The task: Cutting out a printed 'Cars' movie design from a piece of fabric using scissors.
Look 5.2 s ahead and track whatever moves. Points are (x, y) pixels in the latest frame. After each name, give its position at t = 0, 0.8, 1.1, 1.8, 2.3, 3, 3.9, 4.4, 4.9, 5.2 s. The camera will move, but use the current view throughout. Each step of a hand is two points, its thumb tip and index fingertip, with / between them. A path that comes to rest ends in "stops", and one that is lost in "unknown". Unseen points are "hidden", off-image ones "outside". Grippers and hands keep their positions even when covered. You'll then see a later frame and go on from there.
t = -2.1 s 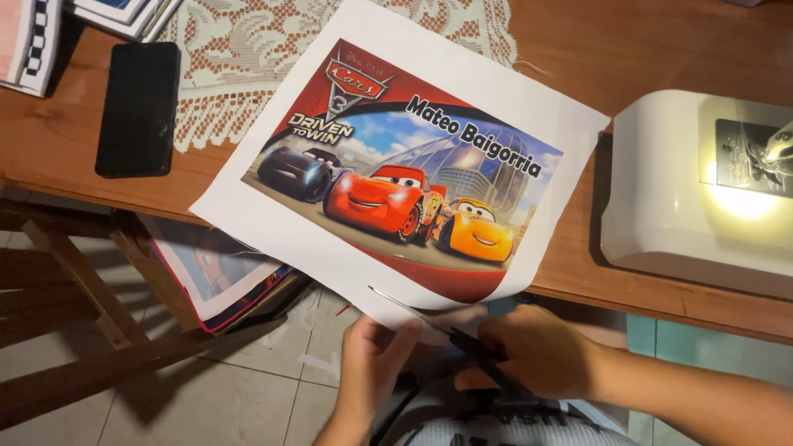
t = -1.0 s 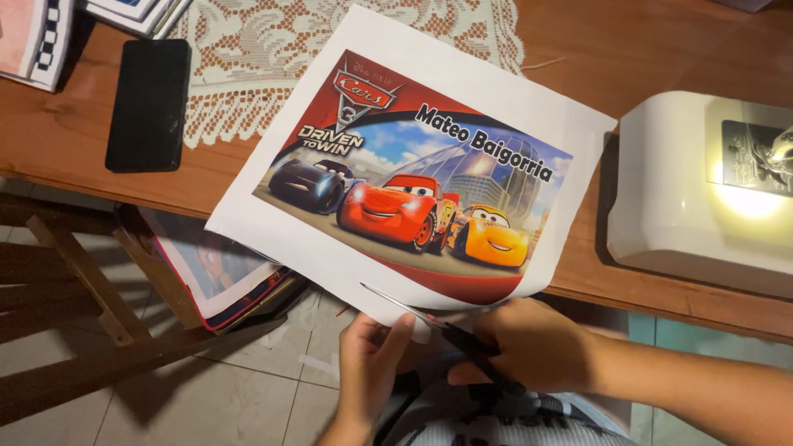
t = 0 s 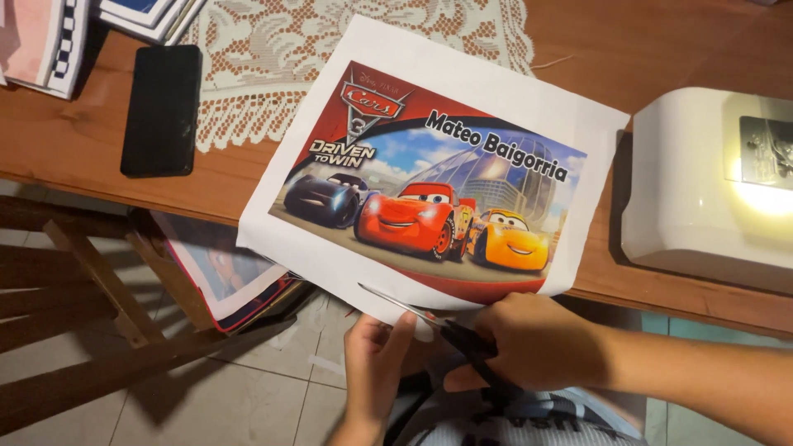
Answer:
black-handled scissors: (440, 325) (431, 320) (429, 322) (418, 320) (409, 316) (406, 313) (397, 312) (385, 310) (377, 307) (377, 307)
left hand: (413, 312)/(423, 321) (394, 307)/(403, 305) (397, 309)/(404, 303) (379, 308)/(385, 287) (383, 311)/(391, 300) (363, 302)/(367, 278) (339, 300)/(346, 274) (338, 300)/(343, 279) (340, 300)/(345, 281) (320, 295)/(316, 267)
right hand: (454, 387)/(499, 362) (442, 379)/(495, 353) (441, 381)/(487, 351) (427, 382)/(481, 357) (418, 380)/(473, 349) (413, 376)/(469, 346) (405, 366)/(456, 341) (394, 362)/(446, 334) (391, 347)/(443, 329) (384, 358)/(445, 338)

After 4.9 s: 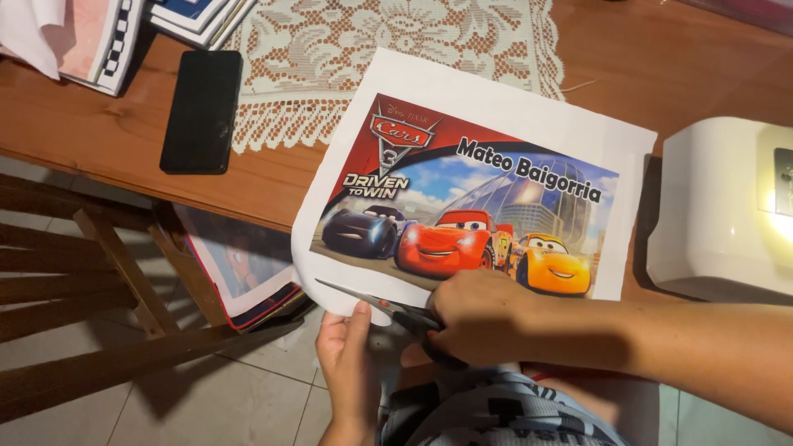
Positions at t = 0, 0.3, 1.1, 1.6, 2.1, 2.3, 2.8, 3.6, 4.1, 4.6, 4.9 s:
white fabric with Cars print: (462, 208) (462, 209) (464, 207) (465, 208) (465, 207) (466, 207) (466, 207) (469, 211) (470, 210) (478, 207) (471, 203)
black-handled scissors: (400, 312) (401, 312) (382, 307) (386, 308) (373, 306) (365, 304) (358, 303) (345, 300) (339, 295) (408, 253) (444, 152)
thin white fabric strip: hidden hidden (343, 309) (337, 305) (320, 302) (315, 301) (312, 301) (304, 304) (305, 300) (334, 297) hidden
left hand: (363, 303)/(368, 286) (344, 297)/(340, 269) (347, 301)/(345, 278) (329, 297)/(326, 272) (328, 298)/(326, 275) (329, 299)/(329, 278) (328, 298)/(330, 280) (330, 299)/(330, 278) (333, 298)/(333, 282) (300, 308)/(278, 296) (360, 270)/(332, 222)
right hand: (412, 353)/(464, 339) (406, 363)/(467, 347) (382, 361)/(446, 337) (396, 355)/(459, 338) (377, 359)/(436, 333) (375, 353)/(429, 326) (366, 350)/(425, 338) (358, 343)/(417, 341) (374, 318)/(410, 333) (433, 283)/(446, 254) (447, 193)/(491, 156)

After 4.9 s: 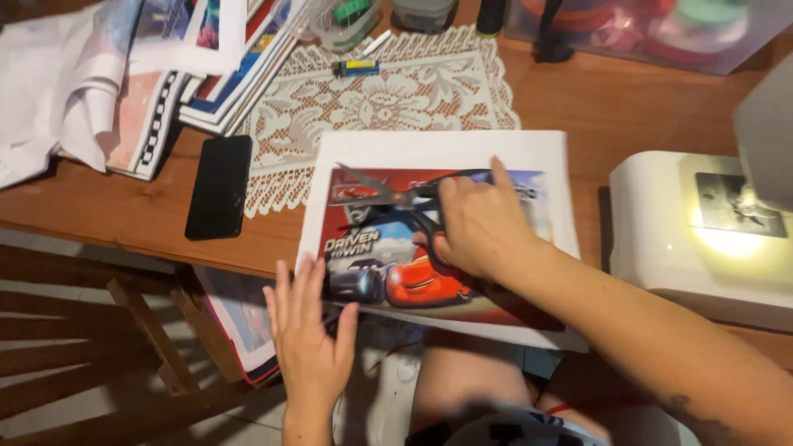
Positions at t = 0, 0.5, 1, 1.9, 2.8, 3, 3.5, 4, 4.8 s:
white fabric with Cars print: (441, 242) (433, 219) (439, 196) (447, 203) (453, 203) (452, 204) (451, 206) (451, 206) (461, 212)
black-handled scissors: (415, 201) (371, 172) (350, 269) (566, 400) (536, 395) (536, 396) (537, 397) (537, 397) (532, 387)
left hand: (348, 308)/(321, 269) (414, 319)/(388, 278) (451, 313)/(430, 290) (425, 330)/(427, 344) (482, 353)/(480, 336) (482, 354)/(483, 347) (486, 354)/(486, 342) (485, 354)/(486, 342) (499, 363)/(493, 377)
right hand: (421, 235)/(455, 200) (384, 210)/(415, 177) (416, 296)/(407, 244) outside/(615, 431) outside/(565, 439) outside/(571, 438) outside/(581, 441) outside/(584, 443) outside/(568, 427)

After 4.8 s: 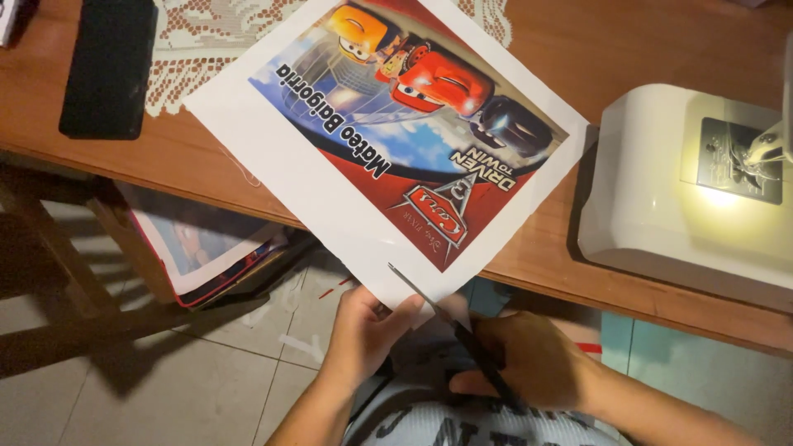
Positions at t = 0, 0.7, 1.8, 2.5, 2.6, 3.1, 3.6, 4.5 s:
white fabric with Cars print: (403, 129) (407, 138) (408, 142) (409, 142) (408, 142) (410, 142) (409, 147) (412, 153)
black-handled scissors: (454, 325) (448, 323) (440, 314) (438, 310) (439, 310) (432, 306) (423, 299) (420, 299)
left hand: (422, 299)/(415, 313) (409, 289)/(415, 273) (400, 284)/(399, 293) (401, 285)/(407, 289) (391, 279)/(397, 270) (390, 277)/(396, 284) (393, 285)/(399, 297) (382, 278)/(388, 274)
right hand: (452, 382)/(483, 365) (446, 380)/(471, 364) (441, 371)/(484, 356) (440, 360)/(482, 351) (440, 362)/(483, 352) (436, 356)/(475, 343) (428, 353)/(476, 343) (425, 357)/(475, 340)

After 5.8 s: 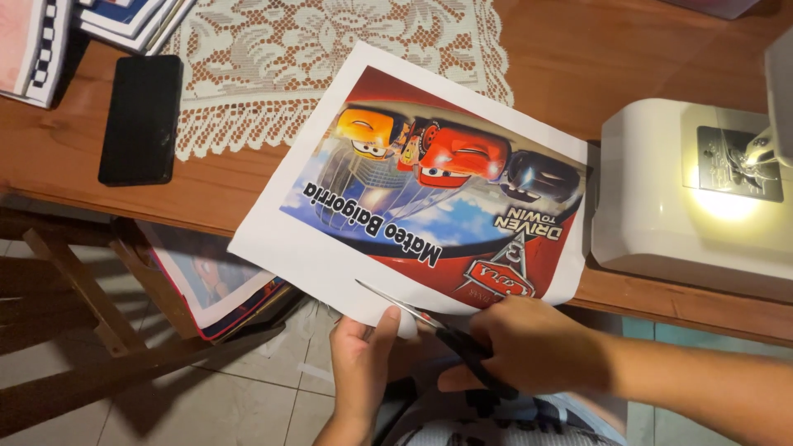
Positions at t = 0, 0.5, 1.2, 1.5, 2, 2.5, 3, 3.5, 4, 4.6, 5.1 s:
white fabric with Cars print: (431, 192) (434, 196) (436, 197) (435, 199) (436, 200) (437, 201) (441, 203) stops
black-handled scissors: (437, 327) (436, 328) (427, 324) (419, 322) (414, 321) (405, 318) (410, 320) (406, 318) (398, 319) (389, 316) (380, 314)
left hand: (395, 309)/(401, 297) (386, 307)/(388, 289) (379, 305)/(387, 291) (380, 308)/(388, 295) (363, 302)/(367, 282) (368, 305)/(377, 293) (351, 301)/(352, 279) (355, 303)/(364, 294) (342, 303)/(345, 283) (338, 301)/(341, 283) (330, 302)/(330, 278)
right hand: (445, 386)/(499, 367) (444, 382)/(498, 369) (433, 382)/(486, 363) (426, 377)/(479, 361) (420, 385)/(478, 362) (413, 381)/(475, 358) (421, 381)/(477, 359) (416, 377)/(473, 356) (410, 374)/(461, 357) (395, 372)/(449, 353) (389, 367)/(448, 346)

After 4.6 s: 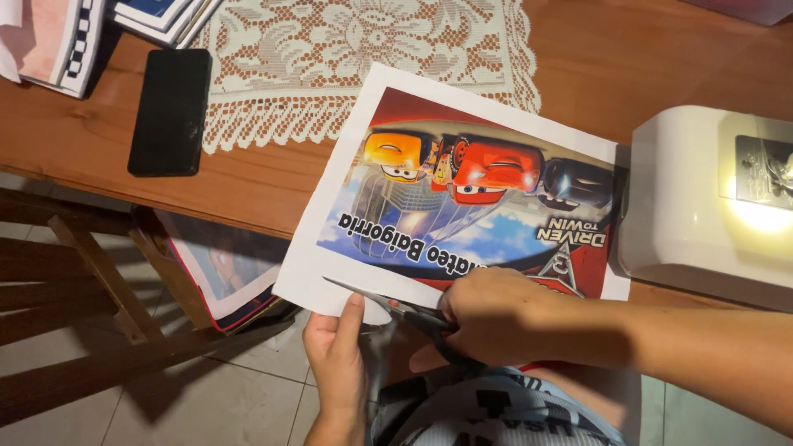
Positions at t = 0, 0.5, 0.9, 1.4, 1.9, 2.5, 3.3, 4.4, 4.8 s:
black-handled scissors: (408, 312) (399, 310) (391, 309) (385, 306) (377, 307) (371, 307) (361, 305) (349, 315) (420, 173)
thin white fabric strip: hidden hidden hidden (334, 305) (320, 304) (316, 305) (318, 307) (330, 324) (368, 331)
left hand: (355, 296)/(358, 278) (347, 296)/(347, 273) (340, 294)/(335, 267) (342, 296)/(337, 269) (326, 295)/(316, 266) (319, 296)/(315, 269) (313, 293)/(313, 271) (312, 309)/(314, 302) (279, 318)/(228, 314)
right hand: (413, 368)/(467, 351) (407, 362)/(467, 344) (396, 365)/(457, 344) (395, 357)/(454, 336) (383, 359)/(450, 337) (387, 345)/(442, 335) (365, 362)/(434, 335) (365, 365)/(417, 325) (415, 211)/(463, 171)

